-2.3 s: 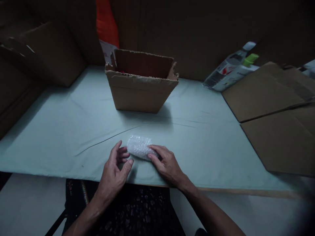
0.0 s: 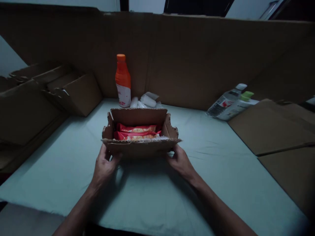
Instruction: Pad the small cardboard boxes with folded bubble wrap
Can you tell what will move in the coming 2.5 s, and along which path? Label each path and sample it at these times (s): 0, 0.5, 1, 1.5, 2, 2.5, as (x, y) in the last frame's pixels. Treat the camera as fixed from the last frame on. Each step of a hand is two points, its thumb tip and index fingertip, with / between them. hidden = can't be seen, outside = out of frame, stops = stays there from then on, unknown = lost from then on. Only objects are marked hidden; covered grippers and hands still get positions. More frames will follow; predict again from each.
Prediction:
cardboard box with red snack packets: (140, 136) (120, 140) (28, 140) (22, 121) (77, 127) (77, 127)
left hand: (122, 150)/(116, 138) (104, 163)/(98, 154) (46, 164)/(25, 158) (48, 147)/(32, 143) (101, 172)/(102, 164) (141, 152)/(137, 144)
right hand: (164, 151)/(163, 145) (149, 149)/(149, 143) (87, 133)/(86, 121) (73, 138)/(74, 127) (128, 173)/(123, 162) (228, 158)/(225, 149)

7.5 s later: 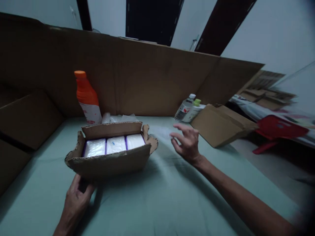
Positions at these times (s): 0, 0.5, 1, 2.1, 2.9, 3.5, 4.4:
cardboard box with tissue packs: (112, 152) (112, 154) (111, 145) stops
bubble wrap piece: (161, 134) (168, 202) (164, 195) outside (136, 225) (135, 225) (152, 211)
left hand: (94, 178)/(90, 171) (95, 180)/(88, 167) (93, 175)/(82, 162) outside outside/(124, 233) outside/(124, 225) (100, 167)/(103, 151)
right hand: (171, 137)/(169, 136) (161, 177)/(156, 164) (157, 179)/(149, 166) (145, 203)/(139, 196) outside outside (159, 218)/(158, 218)

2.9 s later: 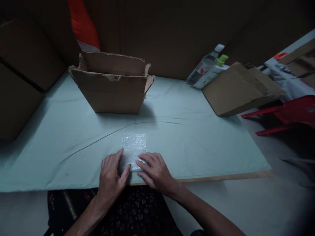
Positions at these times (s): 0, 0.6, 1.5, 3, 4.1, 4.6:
cardboard box with tissue packs: (113, 84) (113, 84) (113, 84) (111, 131) stops
bubble wrap piece: (134, 152) (133, 152) (147, 144) (124, 124) (122, 125) (110, 126)
left hand: (127, 165)/(124, 151) (126, 159)/(125, 149) (104, 97)/(106, 81) (93, 135)/(102, 129) (117, 129)/(99, 126) (61, 119)/(69, 114)
right hand: (140, 171)/(137, 164) (138, 164)/(135, 159) (152, 147)/(151, 148) (127, 124)/(122, 113) (144, 126)/(143, 132) (150, 125)/(150, 132)

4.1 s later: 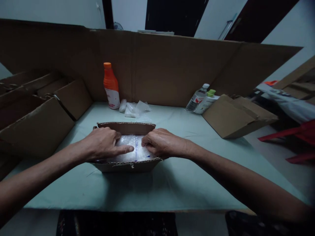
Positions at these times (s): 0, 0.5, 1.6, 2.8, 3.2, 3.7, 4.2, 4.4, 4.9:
cardboard box with tissue packs: (127, 151) (127, 151) (138, 139) (97, 122) (87, 101) stops
cardboard box with white carton: (236, 117) (236, 117) (236, 117) (236, 117) (236, 117) (236, 117) (236, 117) (236, 118) (182, 140)
bubble wrap piece: (132, 147) (122, 147) (83, 98) stops
left hand: (131, 148)/(117, 146) (96, 140)/(99, 136) (116, 146)/(113, 135) (100, 148)/(81, 136) (98, 120)/(84, 114) (100, 123)/(93, 118) (138, 165)/(138, 151) (154, 174)/(155, 157) (142, 163)/(135, 145)
right hand: (151, 147)/(151, 151) (156, 146)/(156, 151) (157, 150)/(158, 141) (115, 125)/(119, 113) (100, 122)/(101, 114) (101, 133)/(103, 127) (215, 111)/(217, 108) (233, 105)/(238, 112) (202, 141)/(194, 139)

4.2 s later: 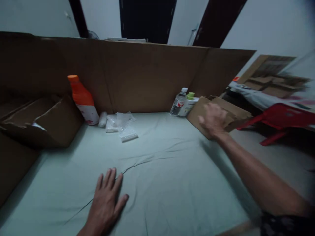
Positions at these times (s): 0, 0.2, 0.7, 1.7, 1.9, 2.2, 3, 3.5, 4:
cardboard box with white carton: (217, 118) (213, 118) (167, 152) (110, 156) (116, 158) (114, 157) (105, 155) (112, 135) (108, 135)
bubble wrap piece: (103, 120) (103, 120) (103, 120) (103, 120) (103, 120) (103, 119) (161, 160) (162, 161) (149, 169)
left hand: (123, 195)/(122, 175) (142, 203)/(142, 180) (126, 193)/(115, 171) (96, 179)/(90, 174) (94, 181)/(91, 176) unknown
right hand: (194, 116)/(196, 112) (208, 107)/(214, 114) (186, 161)/(179, 158) (145, 166)/(138, 156) (135, 125)/(131, 126) (107, 120)/(101, 119) (160, 151)/(159, 146) (135, 145)/(133, 138) (155, 167)/(154, 166)

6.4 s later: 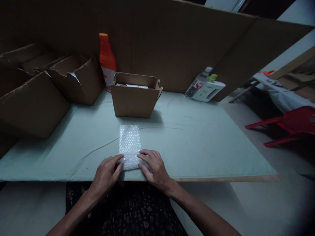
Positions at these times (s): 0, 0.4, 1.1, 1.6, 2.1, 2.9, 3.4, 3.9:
cardboard box with white carton: (135, 96) (135, 96) (135, 96) (135, 96) (135, 96) (125, 124) (121, 124) (123, 129)
bubble wrap piece: (130, 148) (130, 153) (131, 153) (126, 162) (152, 142) (149, 114) (147, 116) (145, 118)
left hand: (121, 163)/(124, 156) (121, 170)/(126, 162) (122, 159)/(122, 151) (122, 161)/(114, 148) (125, 100)/(127, 87) (110, 143)/(118, 142) (112, 142)/(120, 141) unknown
right hand: (139, 164)/(135, 158) (138, 165)/(134, 163) (136, 166)/(132, 156) (131, 166)/(129, 153) (155, 140)/(156, 145) (151, 110)/(155, 113) (143, 119)/(143, 119) (151, 135)/(150, 123)

